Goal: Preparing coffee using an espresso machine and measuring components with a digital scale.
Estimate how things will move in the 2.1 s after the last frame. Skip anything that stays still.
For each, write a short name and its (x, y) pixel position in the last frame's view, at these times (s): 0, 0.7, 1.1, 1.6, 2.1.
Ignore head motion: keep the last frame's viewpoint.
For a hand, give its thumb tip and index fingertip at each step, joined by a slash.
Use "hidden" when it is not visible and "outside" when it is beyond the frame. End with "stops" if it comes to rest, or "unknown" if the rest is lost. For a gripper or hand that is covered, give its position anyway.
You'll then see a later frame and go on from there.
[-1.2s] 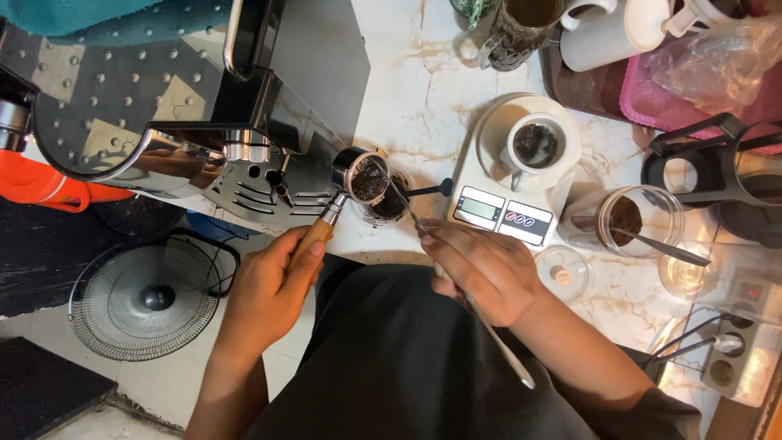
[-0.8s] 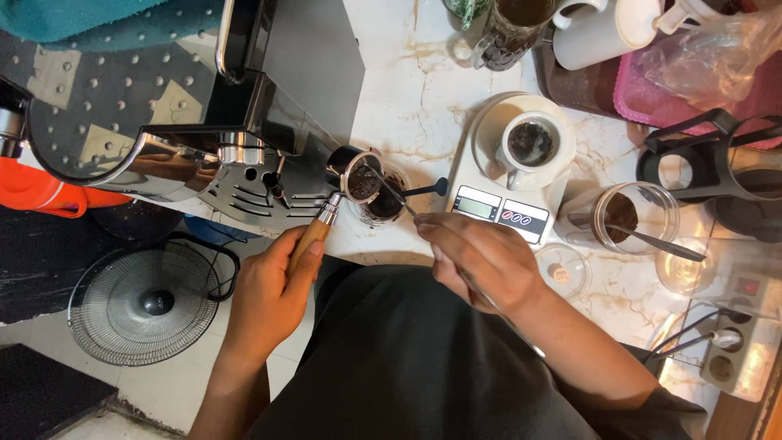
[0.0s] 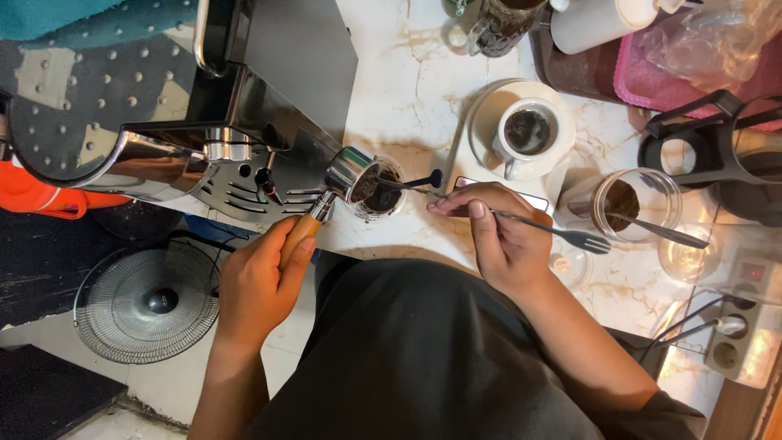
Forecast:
long metal bar spoon with fork end: (491, 210) (488, 253) (473, 258) (476, 244) (490, 259)
right hand: (477, 202)/(457, 202) (470, 241)/(459, 233) (455, 246)/(445, 235) (451, 234)/(437, 224) (462, 247)/(448, 238)

